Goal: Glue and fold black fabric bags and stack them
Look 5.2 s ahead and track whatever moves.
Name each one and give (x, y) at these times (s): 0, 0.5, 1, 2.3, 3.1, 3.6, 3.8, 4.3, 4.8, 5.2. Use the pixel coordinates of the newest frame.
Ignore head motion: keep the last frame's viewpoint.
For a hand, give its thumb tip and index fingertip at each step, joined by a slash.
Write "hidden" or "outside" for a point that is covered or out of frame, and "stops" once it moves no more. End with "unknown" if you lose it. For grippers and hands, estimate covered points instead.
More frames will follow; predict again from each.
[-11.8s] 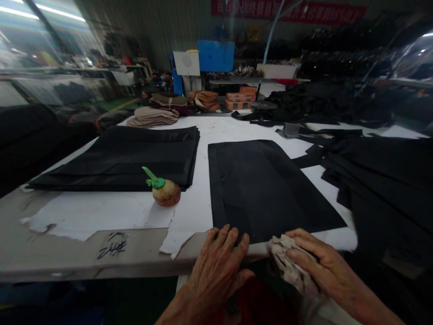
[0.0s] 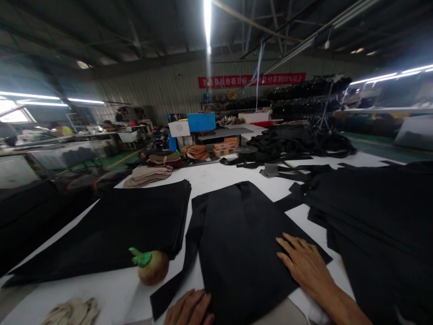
glue bottle with green nozzle: (152, 266) (152, 266) (152, 266) (147, 273) (330, 321) (293, 313) (279, 310) (285, 305) (302, 304) (300, 304)
black fabric bag with straps: (245, 248) (248, 246) (261, 243) (259, 242) (256, 241) stops
right hand: (280, 253)/(276, 240) (278, 252)/(275, 236) (320, 185)/(303, 192) outside/(238, 316) (346, 323)/(317, 307) unknown

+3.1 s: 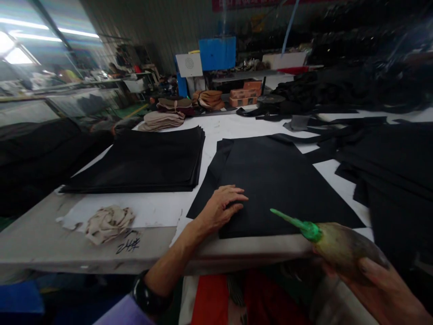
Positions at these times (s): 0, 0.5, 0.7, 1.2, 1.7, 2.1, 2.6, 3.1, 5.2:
glue bottle with green nozzle: (342, 248) (304, 238) (290, 234) (295, 232) (313, 234) (311, 233) (338, 232) (320, 239) hidden

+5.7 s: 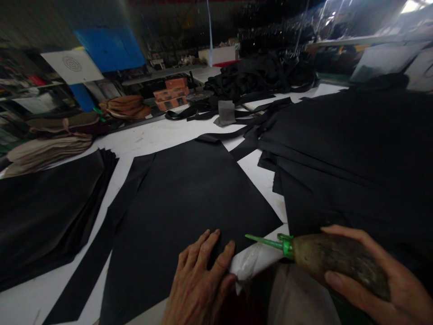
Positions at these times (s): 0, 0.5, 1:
glue bottle with green nozzle: hidden (326, 256) (348, 251)

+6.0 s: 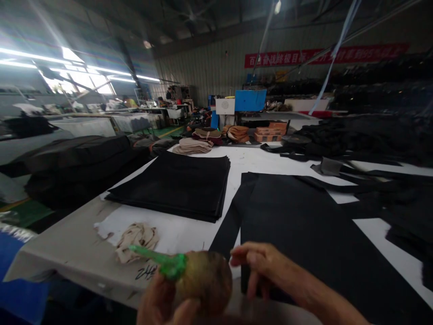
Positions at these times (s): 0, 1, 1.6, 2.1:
black fabric bag with straps: (301, 235) (303, 231) (309, 234) (310, 233)
right hand: (241, 258)/(229, 259) (273, 245)/(273, 253) (280, 261)/(279, 266) (279, 272)/(280, 265)

